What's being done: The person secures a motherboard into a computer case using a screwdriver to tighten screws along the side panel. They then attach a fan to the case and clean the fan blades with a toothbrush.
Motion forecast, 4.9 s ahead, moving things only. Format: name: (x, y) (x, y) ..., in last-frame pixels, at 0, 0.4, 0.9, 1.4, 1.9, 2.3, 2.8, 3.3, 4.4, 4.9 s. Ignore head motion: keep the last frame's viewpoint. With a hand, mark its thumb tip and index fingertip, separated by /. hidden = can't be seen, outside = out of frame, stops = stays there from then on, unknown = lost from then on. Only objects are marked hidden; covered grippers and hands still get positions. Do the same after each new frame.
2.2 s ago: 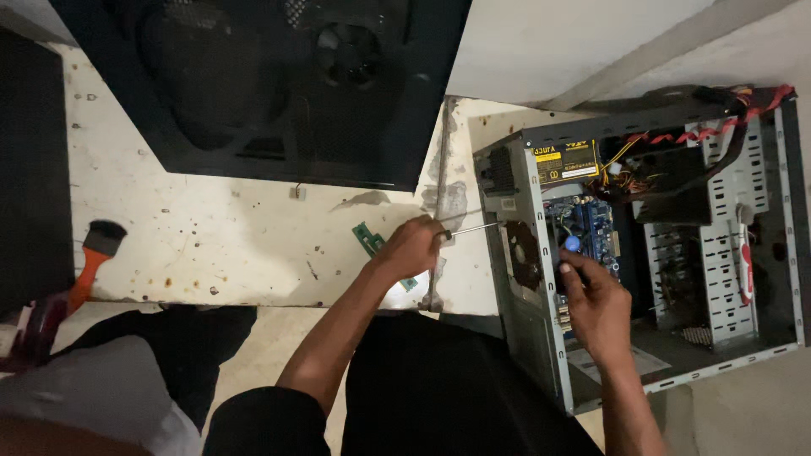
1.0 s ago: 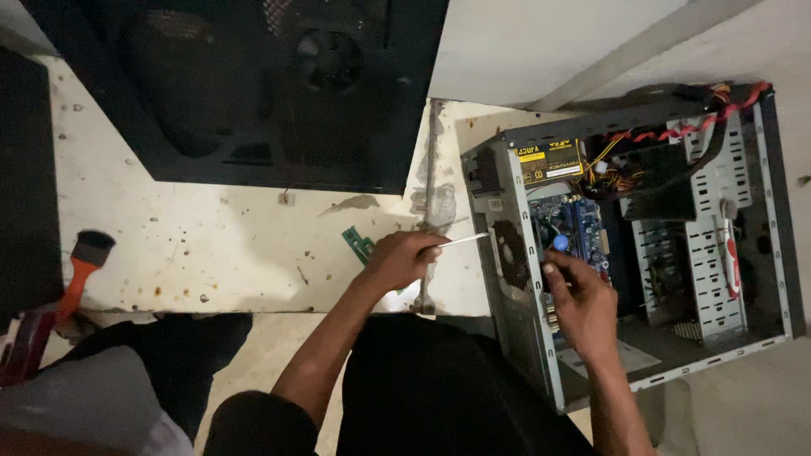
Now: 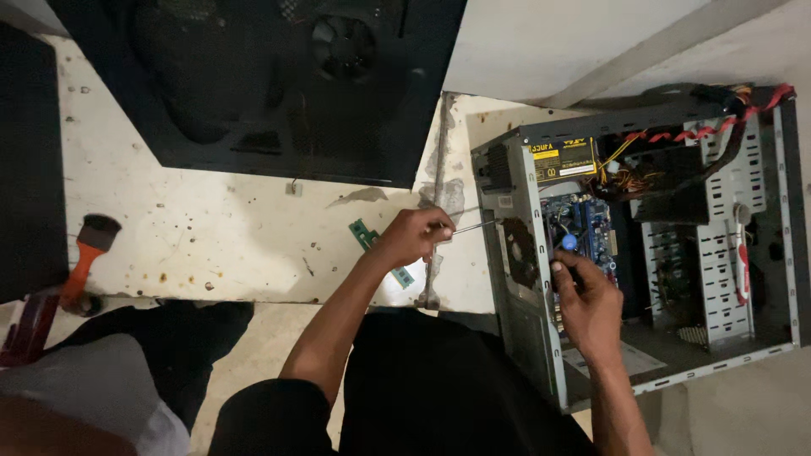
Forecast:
black-handled screwdriver: (454, 231) (450, 233) (434, 231) (428, 223) (424, 216) (423, 213) (427, 218) (427, 223) (411, 227) (446, 288)
left hand: (448, 231)/(452, 228) (445, 225)/(451, 225) (419, 242)/(424, 218) (413, 223)/(412, 218) (411, 217)/(410, 211) (414, 219)/(411, 209) (421, 213)/(418, 214) (415, 207)/(411, 229) (367, 208)/(378, 209) (492, 228)/(491, 216)
right hand: (559, 269)/(554, 256) (472, 255)/(464, 234) (439, 237)/(440, 236) (442, 238)/(433, 223) (433, 230)/(430, 214) (432, 230)/(428, 223) (440, 230)/(431, 208) (432, 234)/(433, 219) (568, 243)/(582, 247) (564, 241)/(581, 238)

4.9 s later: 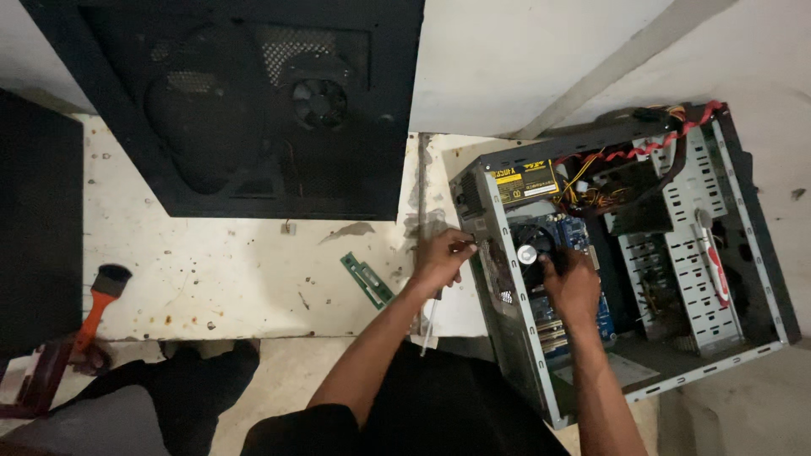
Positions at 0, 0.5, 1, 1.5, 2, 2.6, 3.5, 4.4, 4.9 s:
black-handled screwdriver: (432, 310) (443, 306) (441, 300) (448, 300) (450, 303) (452, 305) (448, 304) (430, 303) hidden
left hand: (468, 250)/(468, 239) (475, 245)/(472, 241) (476, 241)/(475, 247) (470, 235)/(470, 242) (477, 240)/(474, 238) (465, 238)/(471, 240) (475, 242)/(476, 250) (459, 243)/(455, 239) (380, 256)/(383, 252)

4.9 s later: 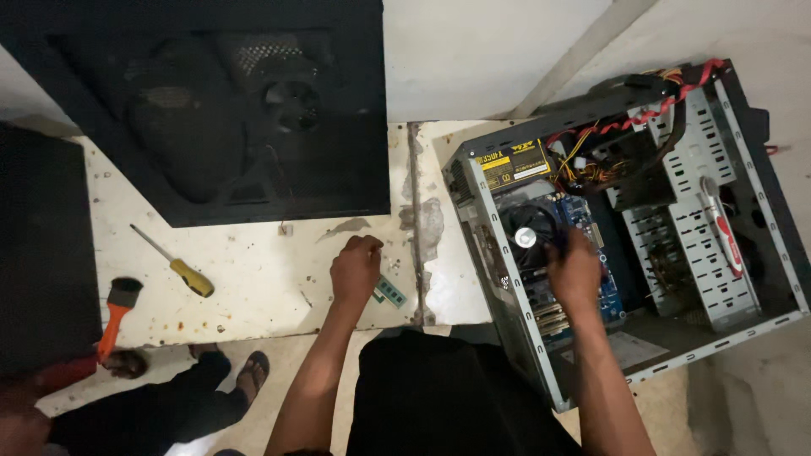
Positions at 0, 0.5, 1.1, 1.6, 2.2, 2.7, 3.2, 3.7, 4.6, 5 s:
black-handled screwdriver: hidden hidden (528, 424) (568, 409) (539, 386) (495, 330) (449, 250) (517, 297) stops
black computer case fan: (528, 237) (573, 239) (647, 259) (568, 303) (571, 288) (592, 273) (585, 263) (597, 266) (597, 264) (609, 269)
red and white toothbrush: (722, 225) (722, 225) (722, 225) (722, 225) (732, 222) (635, 236) (621, 230) (631, 233) (636, 277) (639, 281)
left hand: (375, 251)/(379, 247) (375, 250)/(378, 243) (560, 310)/(542, 285) (552, 314)/(549, 323) (544, 288)/(540, 292) (455, 247)/(482, 270) (454, 235)/(445, 217) (599, 290)/(541, 264) (592, 277)/(564, 250) (603, 282)/(575, 255)
right hand: (547, 248)/(562, 237) (603, 252)/(621, 234) (637, 288)/(675, 249) (667, 386)/(668, 366) (737, 254)/(749, 232) (627, 276)/(623, 271) (625, 262)/(610, 238) (639, 266)/(617, 240) (682, 294)/(657, 281) (686, 289)/(661, 287)

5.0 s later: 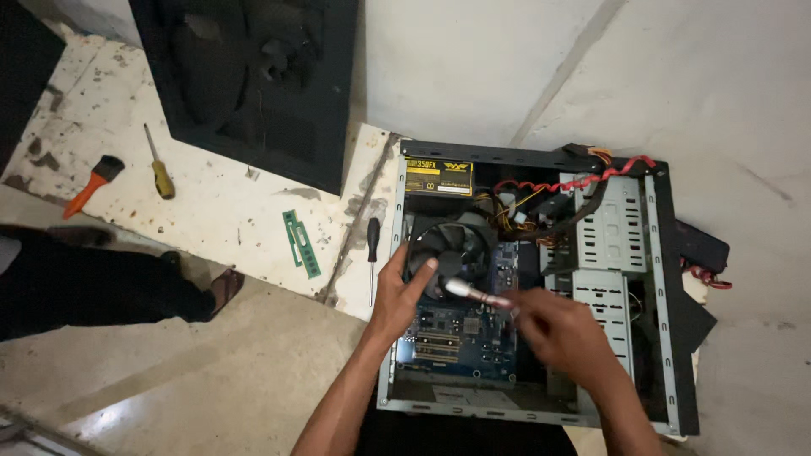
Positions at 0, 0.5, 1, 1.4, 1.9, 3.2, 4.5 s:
red and white toothbrush: (492, 300) (491, 293) (521, 302) (504, 301) (491, 295) (491, 281) (504, 286)
left hand: (433, 262)/(433, 242) (433, 259)/(433, 253) (442, 267)/(439, 244) (447, 263)/(439, 249) (449, 264)/(446, 254) (435, 255)/(442, 248) (427, 257)/(435, 259)
right hand: (519, 313)/(501, 305) (514, 311)/(504, 297) (554, 321)/(536, 305) (530, 309)/(515, 299) (515, 306)/(499, 298) (507, 308)/(498, 299) (533, 312)/(519, 294)

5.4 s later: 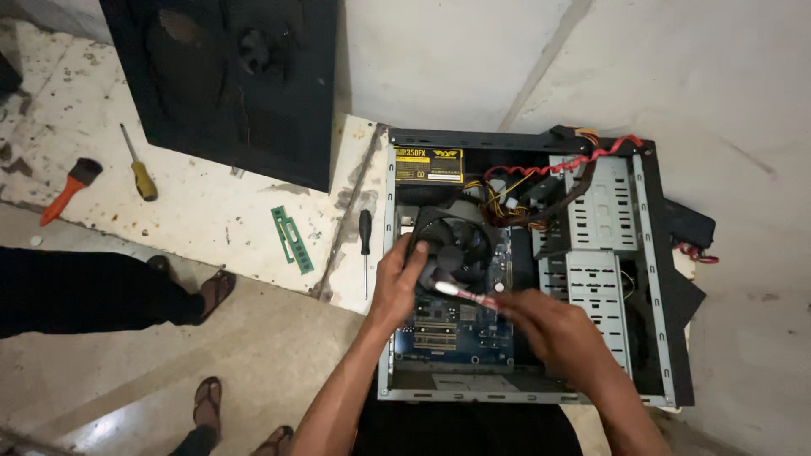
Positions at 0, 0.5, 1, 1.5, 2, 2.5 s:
black computer case fan: (451, 256) (450, 254) (472, 249) (454, 247) (442, 249) (448, 252)
red and white toothbrush: (479, 299) (520, 239) (500, 223) (480, 248) (491, 271) (504, 257)
left hand: (422, 244)/(433, 242) (422, 244)/(421, 225) (467, 245)/(465, 234) (443, 248)/(451, 241) (431, 249)/(442, 255) (447, 245)/(446, 252)
right hand: (510, 317)/(495, 301) (521, 274)/(523, 258) (497, 251)/(487, 270) (495, 281)/(484, 250) (501, 305)/(492, 282) (524, 276)/(509, 254)

